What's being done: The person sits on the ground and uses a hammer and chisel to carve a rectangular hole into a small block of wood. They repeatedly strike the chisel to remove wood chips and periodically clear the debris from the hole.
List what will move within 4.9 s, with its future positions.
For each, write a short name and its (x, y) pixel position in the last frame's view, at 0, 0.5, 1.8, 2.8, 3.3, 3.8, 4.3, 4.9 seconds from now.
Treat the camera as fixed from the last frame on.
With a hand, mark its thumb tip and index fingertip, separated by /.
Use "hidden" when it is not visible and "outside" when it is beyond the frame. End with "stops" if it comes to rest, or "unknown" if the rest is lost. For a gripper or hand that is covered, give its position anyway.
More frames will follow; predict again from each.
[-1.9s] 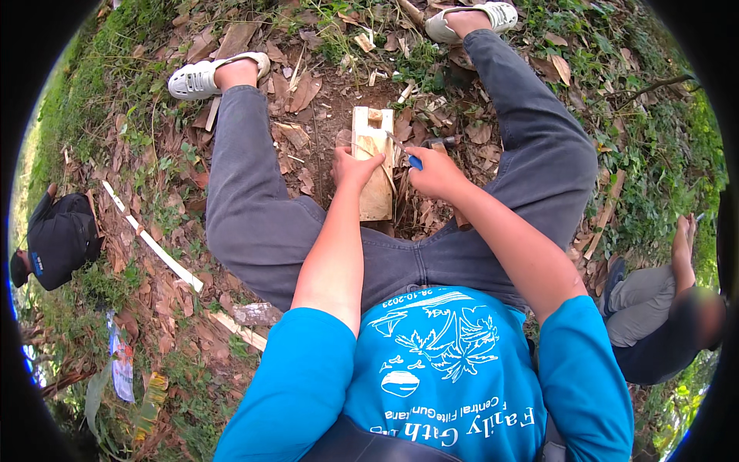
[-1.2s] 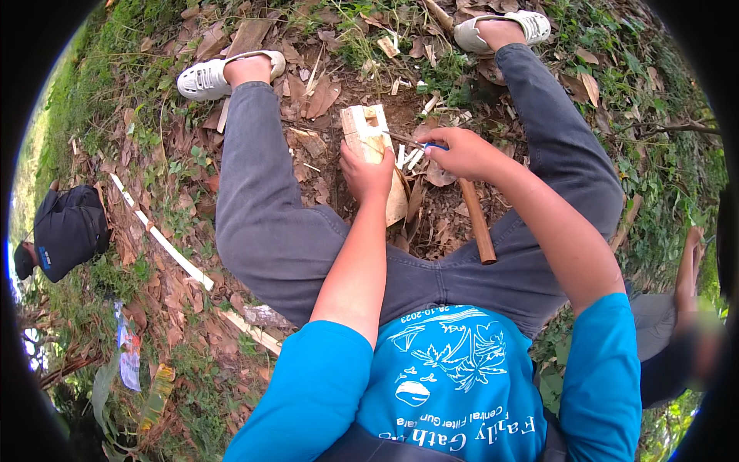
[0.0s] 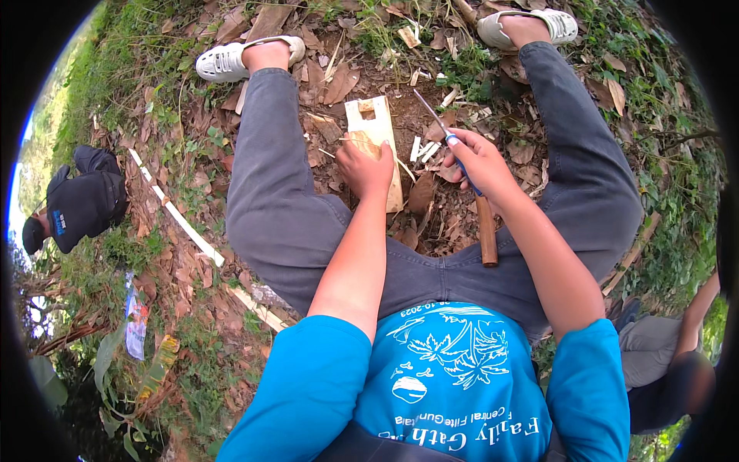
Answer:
pale wooden block with a rectangular hole: (375, 152) (378, 152) (383, 105) outside outside (359, 93) (357, 114) (381, 120)
blue-handled chisel: (448, 135) (462, 116) (448, 107) (452, 115) (448, 113) (462, 106) (455, 116) (447, 119)
left hand: (389, 145)/(344, 133) (383, 143)/(353, 131) (362, 126)/(366, 94) (204, 47)/outside (253, 54)/outside (340, 112)/(339, 108) (369, 137)/(337, 131) (394, 169)/(349, 130)
right hand: (450, 139)/(445, 132) (462, 125)/(460, 116) (442, 115)/(446, 105) (444, 121)/(447, 113) (440, 119)/(444, 112) (459, 109)/(456, 105) (451, 120)/(451, 113) (451, 133)/(450, 117)

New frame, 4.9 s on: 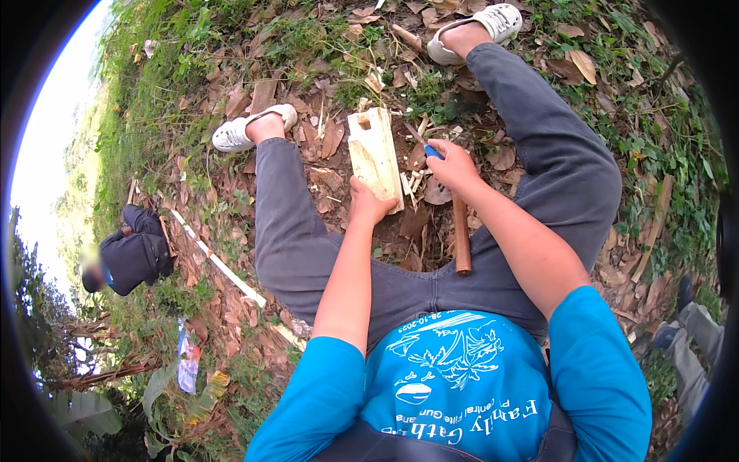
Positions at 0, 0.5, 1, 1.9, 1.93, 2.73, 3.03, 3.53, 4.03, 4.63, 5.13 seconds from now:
pale wooden block with a rectangular hole: (375, 161) (370, 176) (369, 183) stops
blue-handled chisel: (425, 147) (418, 154) (381, 159) (339, 172) (342, 172) (344, 169) (344, 171) (348, 175) (354, 174) (360, 168) (354, 171)
claw hammer with a wooden handle: (460, 223) (460, 223) (460, 223) (460, 223) (460, 223) (460, 223) (460, 223) (461, 223) (441, 227) (241, 361) (261, 341)
left hand: (394, 201)/(351, 175) (374, 202)/(338, 172) (389, 171)/(377, 146) (341, 166)/(329, 162) (344, 168)/(331, 162) (347, 166)/(337, 164) (348, 167)/(338, 165) (354, 171)/(344, 169) (366, 169)/(353, 165) stops
right hand: (429, 159)/(430, 144) (422, 165)/(420, 145) (403, 170)/(394, 137) (451, 193)/(467, 170) (452, 194)/(469, 169) (453, 191)/(464, 166) (455, 190)/(463, 165) (457, 189)/(470, 181) (439, 158)/(443, 158) (319, 271)/(319, 244) (310, 278)/(310, 250)

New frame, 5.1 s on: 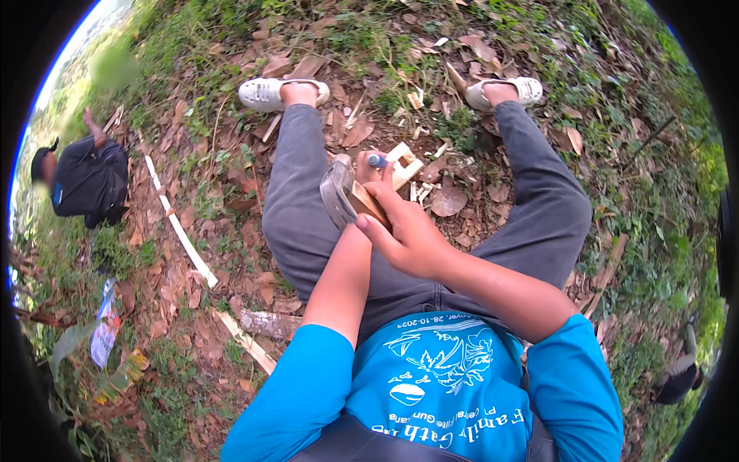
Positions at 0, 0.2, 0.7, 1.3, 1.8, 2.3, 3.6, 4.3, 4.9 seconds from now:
blue-handled chisel: (379, 163) (375, 165) (379, 165) (385, 162) (385, 149) (396, 148) hidden hidden (375, 157)
claw hammer with a wooden handle: (389, 224) (371, 242) (383, 253) (433, 229) (509, 218) (439, 166) (429, 164) (393, 154) (393, 135)
left hand: (394, 162)/(384, 156) (389, 163)/(380, 157) (385, 163)/(382, 156) (395, 160)/(389, 156) (396, 153)/(390, 148) (404, 154)/(398, 146) (391, 158)/(389, 143) (392, 158)/(389, 146) (388, 159)/(384, 154)
right hand: (362, 223)/(364, 198) (347, 231)/(354, 215) (353, 242)/(357, 224) (397, 206)/(401, 192) (488, 173)/(487, 181) (418, 138)/(424, 120) (384, 153)/(393, 143) (360, 143)/(369, 130) (358, 130)/(381, 121)

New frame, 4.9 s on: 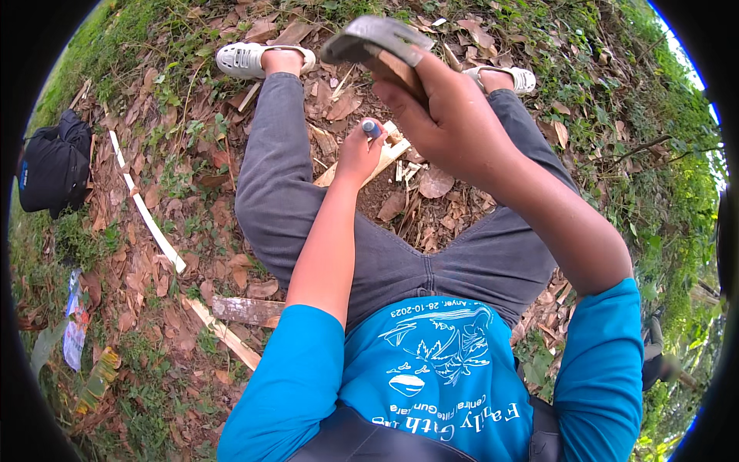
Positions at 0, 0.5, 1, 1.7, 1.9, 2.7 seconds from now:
blue-handled chisel: (372, 132) (376, 124) (360, 131) (391, 125) (388, 124) (386, 134)
claw hammer with a wooden handle: (433, 112) (479, 166) (465, 187) (469, 181) stops
left hand: (386, 134)/(382, 129) (387, 126)/(380, 122) (323, 101)/(340, 108) (336, 84)/(369, 95) (327, 83)/(364, 91) (339, 97)/(365, 105)
right hand: (385, 101)/(410, 95) (444, 136)/(446, 136) (453, 146)/(451, 157) (450, 158)/(447, 155) stops

